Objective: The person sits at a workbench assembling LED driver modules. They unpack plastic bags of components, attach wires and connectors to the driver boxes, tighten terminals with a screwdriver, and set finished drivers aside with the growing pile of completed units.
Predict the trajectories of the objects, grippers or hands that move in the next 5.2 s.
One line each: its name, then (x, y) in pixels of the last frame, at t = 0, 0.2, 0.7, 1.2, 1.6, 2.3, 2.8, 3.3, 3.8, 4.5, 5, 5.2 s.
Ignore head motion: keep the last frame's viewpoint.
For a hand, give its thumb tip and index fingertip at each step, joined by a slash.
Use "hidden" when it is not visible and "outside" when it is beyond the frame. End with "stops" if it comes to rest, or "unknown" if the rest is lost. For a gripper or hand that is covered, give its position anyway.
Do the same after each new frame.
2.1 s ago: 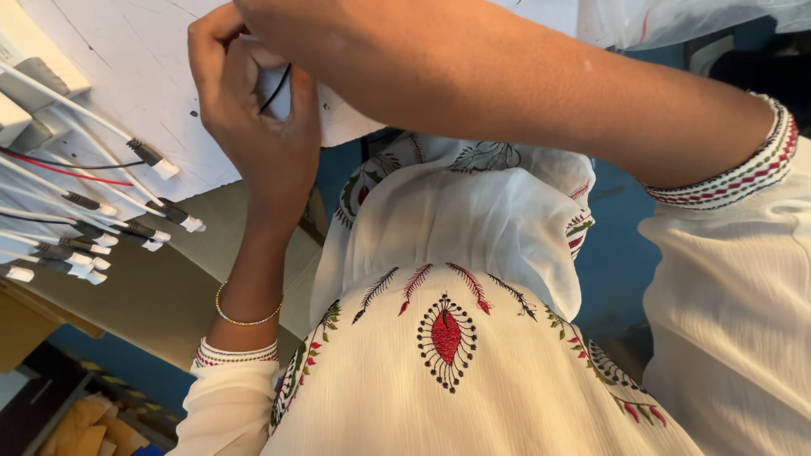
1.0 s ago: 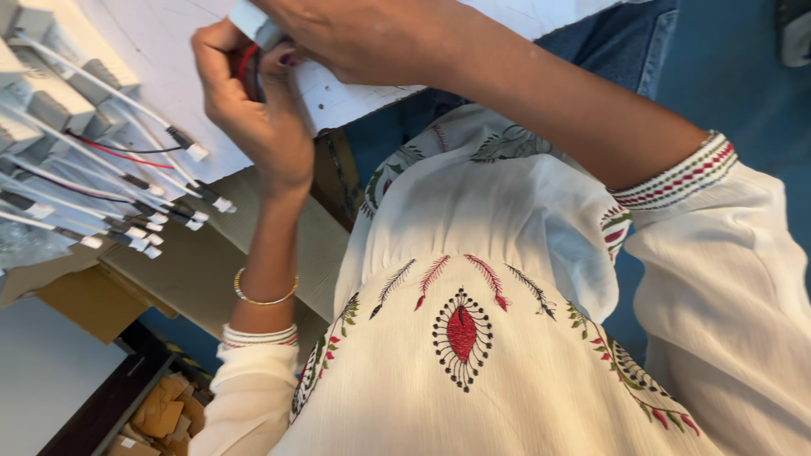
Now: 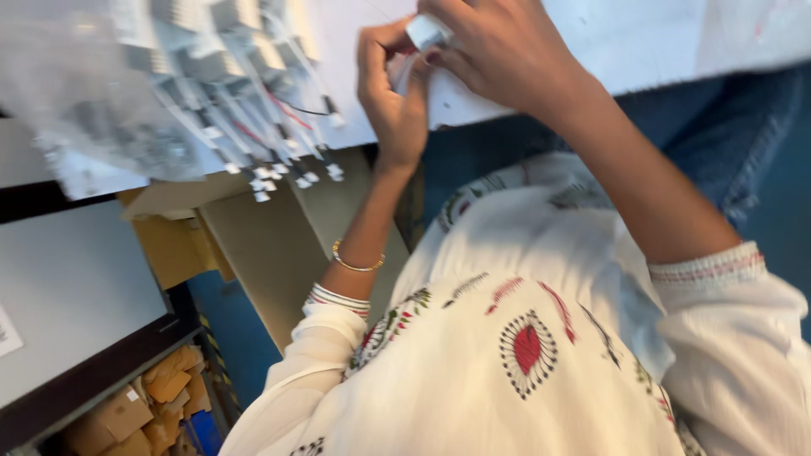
white LED driver with wires: (428, 32) (275, 4) (132, 61) (132, 37) stops
small grey plastic end cap: hidden outside outside hidden hidden outside (400, 10) outside outside outside (385, 1) (389, 8)
left hand: (429, 49)/(410, 26) (254, 56)/(257, 38) (116, 94)/(124, 87) (139, 27)/outside outside (458, 14)/outside (451, 21)/(440, 21) (415, 7)/outside (415, 9)/(409, 5) (406, 1)/outside (441, 17)/outside (431, 21)/outside
right hand: (437, 57)/(431, 6) (493, 19)/outside outside outside outside (479, 1)/outside outside outside (443, 19)/outside (448, 24)/outside (435, 29)/outside (431, 38)/outside

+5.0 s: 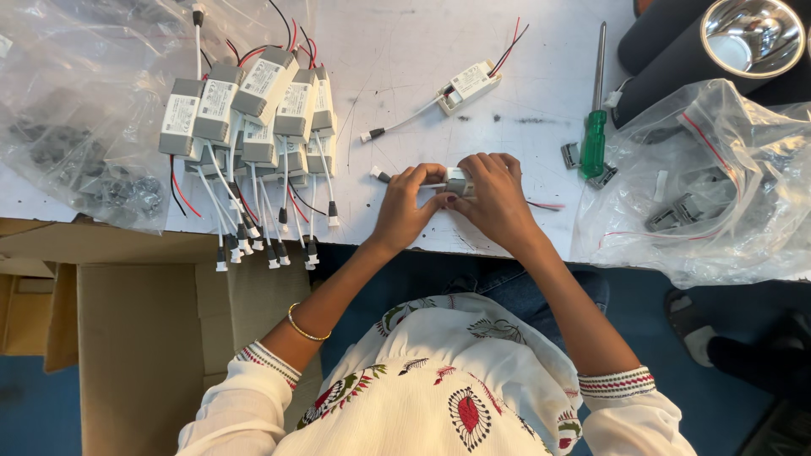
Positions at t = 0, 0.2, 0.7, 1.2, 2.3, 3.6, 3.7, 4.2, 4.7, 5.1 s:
white LED driver with wires: (470, 185) (468, 186) (461, 187) (473, 182) (451, 177) (449, 179) (449, 181) (448, 181) (446, 182) (440, 183)
small grey plastic end cap: (570, 156) (570, 156) (570, 156) (570, 156) hidden (469, 157) (470, 161) (437, 180) (437, 184) (432, 184)
left hand: (454, 197)/(445, 174) (442, 195)/(442, 179) (448, 199)/(442, 180) (451, 185)/(434, 144) (429, 197)/(422, 169) (412, 188)/(409, 182) (412, 192)/(410, 188) (416, 195)/(409, 192) (415, 196)/(410, 193) (424, 197)/(415, 172)
right hand: (448, 202)/(459, 173) (442, 205)/(459, 177) (442, 201)/(450, 182) (456, 191)/(472, 169) (467, 171)/(461, 161) (452, 172)/(464, 136) (453, 176)/(467, 143) (438, 201)/(430, 168) (441, 198)/(437, 179) (437, 195)/(428, 175)

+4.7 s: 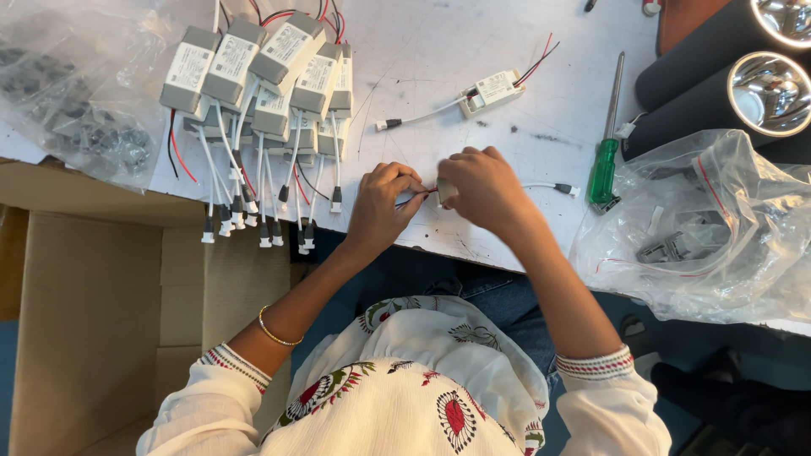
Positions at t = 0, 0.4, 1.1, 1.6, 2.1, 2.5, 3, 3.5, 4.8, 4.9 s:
white LED driver with wires: (459, 191) (452, 190) (441, 188) (438, 191) (467, 106) (385, 68) (385, 52) stops
white LED driver with wires: (492, 92) (492, 92) (492, 92) (492, 92) (498, 105) (503, 116) (497, 164) (491, 184) (472, 174) (471, 174)
small grey plastic end cap: (606, 204) (606, 204) (606, 204) (606, 204) (606, 204) (606, 204) (580, 187) (549, 167) (463, 174) (462, 175)
left hand: (423, 199)/(419, 195) (432, 201)/(428, 175) (431, 199)/(421, 181) (425, 201)/(421, 184) (464, 154)/(443, 86) (389, 81)/(367, 51) (489, 191)/(467, 137) (443, 184)/(448, 169) (437, 176)/(435, 169) (442, 182)/(438, 167)
right hand: (449, 205)/(448, 185) (445, 202)/(441, 180) (430, 206)/(437, 173) (424, 204)/(434, 184) (516, 92)/(495, 86) (444, 142)/(453, 117) (596, 207)/(614, 195) (533, 185)/(558, 154) (455, 198)/(460, 168) (455, 200)/(460, 168)

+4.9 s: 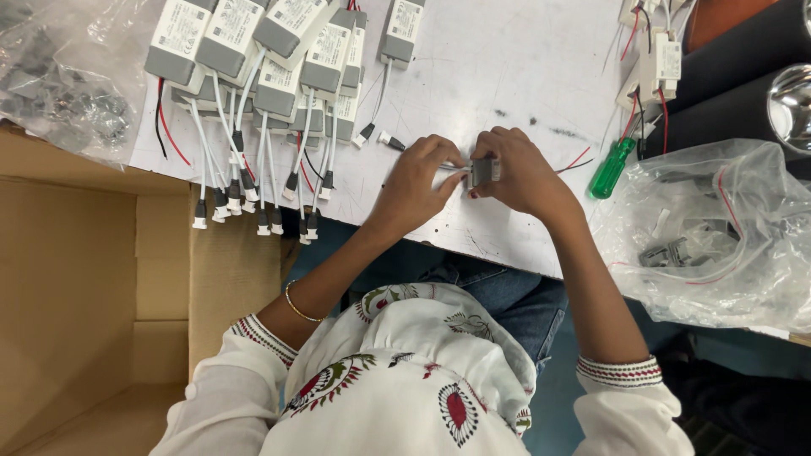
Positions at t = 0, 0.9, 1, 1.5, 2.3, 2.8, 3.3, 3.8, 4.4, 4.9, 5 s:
white LED driver with wires: (492, 174) (503, 182) (503, 182) (501, 180) (487, 175) (503, 177) (502, 187) (497, 208) (500, 209) (497, 196) (506, 201)
green-handled screwdriver: (625, 143) (625, 155) (636, 165) (590, 203) (543, 156) (620, 133) (610, 101) (606, 126) (670, 213) (585, 153) (582, 148)
small grey plastic end cap: (482, 172) (484, 179) (484, 178) (484, 178) (481, 174) (482, 175) (483, 185) (477, 200) (475, 206) hidden hidden
left hand: (460, 180)/(458, 164) (473, 201)/(470, 165) (473, 200)/(471, 165) (474, 201)/(474, 158) (469, 194)/(467, 143) (463, 193)/(464, 139) (459, 190)/(463, 135) (473, 222)/(476, 170) (457, 206)/(481, 194) (463, 208)/(494, 168) (489, 225)/(517, 177)
right hand: (472, 198)/(479, 165) (613, 169)/(610, 169) (641, 180)/(614, 171) (594, 189)/(582, 204) (532, 125)/(530, 155) (592, 108)/(572, 141) (590, 78)/(576, 117) (584, 101)/(581, 146) (671, 173)/(641, 220) (573, 157)/(574, 152) (575, 148)/(583, 134)

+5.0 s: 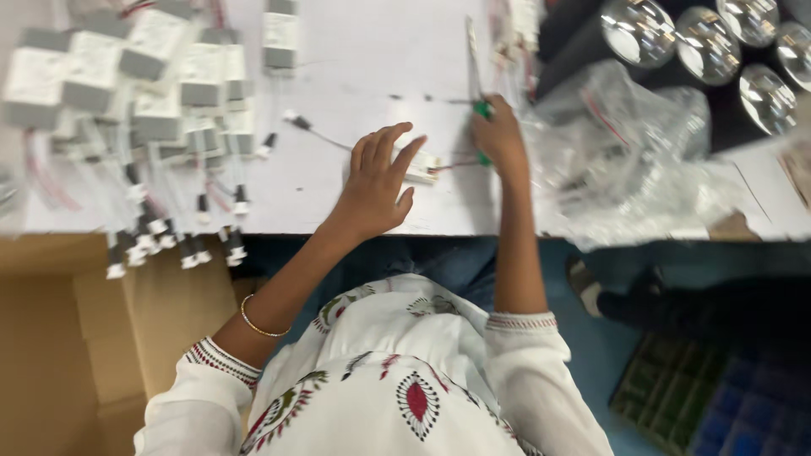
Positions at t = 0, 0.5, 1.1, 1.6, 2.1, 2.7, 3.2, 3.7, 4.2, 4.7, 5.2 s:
white LED driver with wires: (416, 165) (406, 137) (402, 134) (384, 165) (388, 157) (395, 175) (378, 171) (376, 166) (373, 168) (367, 163) (360, 160)
green-handled screwdriver: (480, 106) (465, 74) stops
small grey plastic end cap: hidden hidden hidden (537, 166) (507, 158) (454, 143) (383, 157) (371, 169) (363, 170) stops
left hand: (409, 192)/(417, 139) (396, 187)/(407, 193) (403, 172)/(389, 130) (358, 198)/(357, 161) (356, 192)/(355, 158) (360, 183)/(362, 172) (357, 178)/(354, 173) (355, 178)/(352, 174) (355, 177)/(352, 172) (353, 175)/(349, 174) (355, 187)/(350, 151)
right hand: (474, 109)/(479, 95) (575, 178)/(575, 174) (570, 173)/(571, 168) (551, 171)/(554, 164) (535, 164)/(536, 158) (454, 158)/(460, 138) (385, 175)/(380, 140) (383, 187)/(368, 155) (374, 192)/(357, 156) (372, 186)/(360, 153) (370, 181)/(358, 155)

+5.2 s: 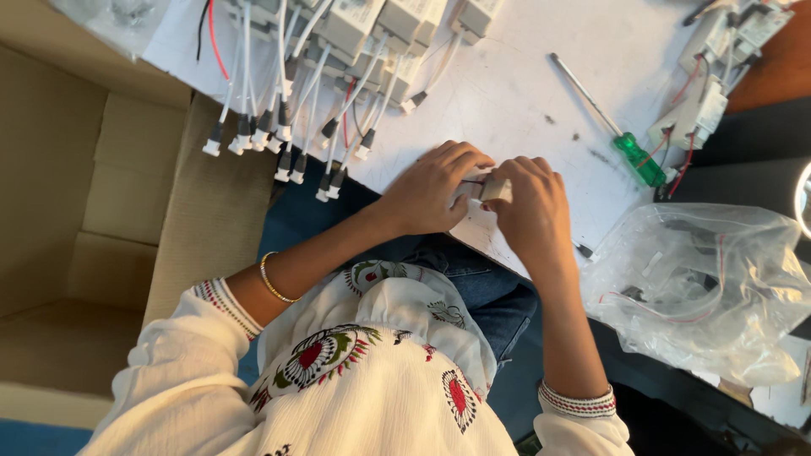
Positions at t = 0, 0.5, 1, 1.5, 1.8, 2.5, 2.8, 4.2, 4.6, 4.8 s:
white LED driver with wires: (503, 191) (514, 210) (495, 205) (495, 205) (495, 205) (495, 205) (495, 205) (440, 11) (474, 10) (474, 10)
green-handled screwdriver: (622, 139) (618, 141) (671, 155) (557, 171) (564, 154) (614, 220) (623, 191) (591, 233) stops
left hand: (467, 201)/(485, 167) (474, 211)/(483, 179) (450, 192)/(485, 151) (445, 173)/(468, 138) (446, 175)/(472, 139) (444, 173)/(472, 144) (443, 171)/(472, 143) (488, 19)/outside (719, 143)/(695, 62) (732, 156)/(741, 62)
right hand: (485, 205)/(492, 177) (634, 166)/(640, 147) (637, 176)/(650, 158) (552, 145)/(545, 185) (543, 130)/(536, 162) (587, 183)/(573, 220) (604, 159)/(576, 182) (576, 218)/(567, 233) (585, 223)/(573, 237) (585, 224)/(575, 236)

